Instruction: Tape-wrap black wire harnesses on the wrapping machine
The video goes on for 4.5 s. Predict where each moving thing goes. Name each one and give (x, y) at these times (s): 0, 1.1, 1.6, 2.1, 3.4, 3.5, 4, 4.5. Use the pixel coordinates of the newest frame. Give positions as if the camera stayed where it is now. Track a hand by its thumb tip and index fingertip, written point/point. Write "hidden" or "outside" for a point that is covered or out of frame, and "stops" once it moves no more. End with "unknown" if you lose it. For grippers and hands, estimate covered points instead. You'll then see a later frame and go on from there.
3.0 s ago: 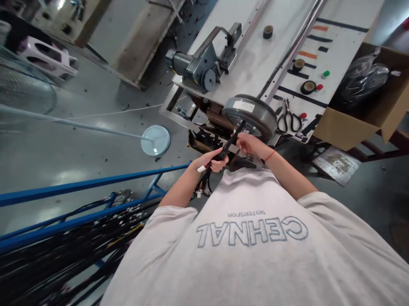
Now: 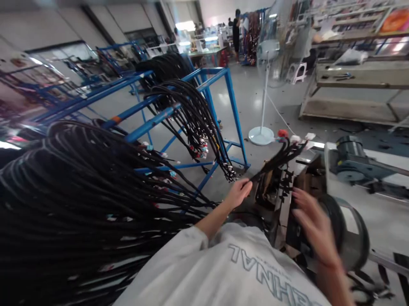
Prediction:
black wire harness: (254, 178) (170, 102) (170, 102) (170, 102) hidden hidden hidden hidden
black wire harness with coloured connectors: hidden (154, 157) (173, 145) (179, 149) (344, 244) (332, 237) (263, 206) (299, 215)
right hand: (300, 211)/(298, 195) (168, 169)/(179, 176) unknown

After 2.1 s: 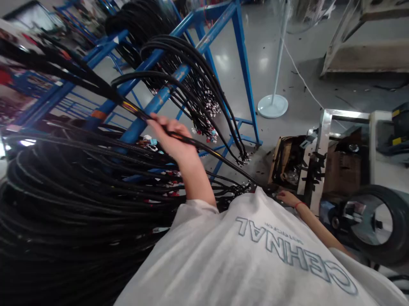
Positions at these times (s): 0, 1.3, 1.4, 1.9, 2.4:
black wire harness with coloured connectors: (189, 141) outside (397, 244) (294, 199) (332, 203)
left hand: (149, 122)/(162, 119) (367, 250)/(354, 238) (343, 232)/(326, 223) (280, 187)/(264, 186) (337, 202)/(326, 200)
right hand: (277, 196)/(279, 199) outside outside (337, 203)/(335, 198) (336, 201)/(340, 200)

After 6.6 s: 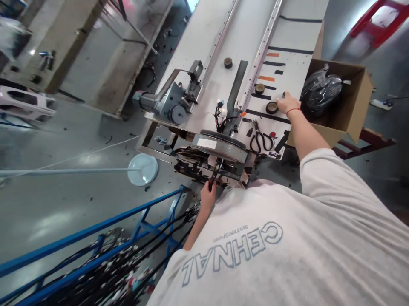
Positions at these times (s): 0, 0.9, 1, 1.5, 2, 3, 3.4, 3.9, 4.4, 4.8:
left hand: (215, 183)/(214, 188) (214, 199)/(211, 206) (214, 200)/(212, 206) unknown
right hand: (276, 101)/(285, 94) (271, 100)/(280, 97) (272, 101)/(280, 97) (279, 104)/(285, 95) (278, 118)/(293, 112) (278, 125)/(295, 124) stops

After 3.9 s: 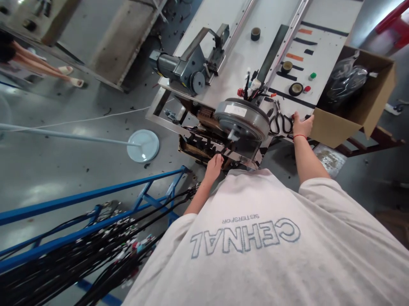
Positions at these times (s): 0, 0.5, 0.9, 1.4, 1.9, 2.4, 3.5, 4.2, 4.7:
black wire harness with coloured connectors: (229, 143) (234, 142) (232, 144) (234, 145) (233, 144) (235, 140) (236, 139) (257, 97) (262, 88)
left hand: (222, 155)/(223, 163) (227, 147)/(229, 157) (232, 153)/(228, 158) (235, 159)/(233, 162) (224, 174)/(222, 177) (225, 173)/(222, 176) (224, 176)/(223, 179) (218, 177)/(215, 184) unknown

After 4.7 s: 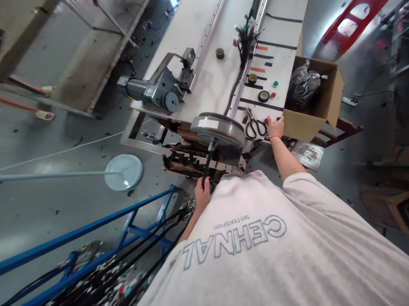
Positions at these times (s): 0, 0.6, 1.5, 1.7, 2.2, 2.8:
black-handled scissors: (254, 125) (254, 125) (254, 125) (256, 124) (245, 166) (259, 134)
black wire harness with coloured connectors: (233, 98) (236, 87) (238, 84) (237, 83) (230, 89) (231, 91)
right hand: (268, 117)/(281, 117) (268, 117)/(282, 117) (224, 111)/(226, 126) (242, 124)/(243, 130) (242, 161)/(235, 167) (253, 132)/(255, 144)

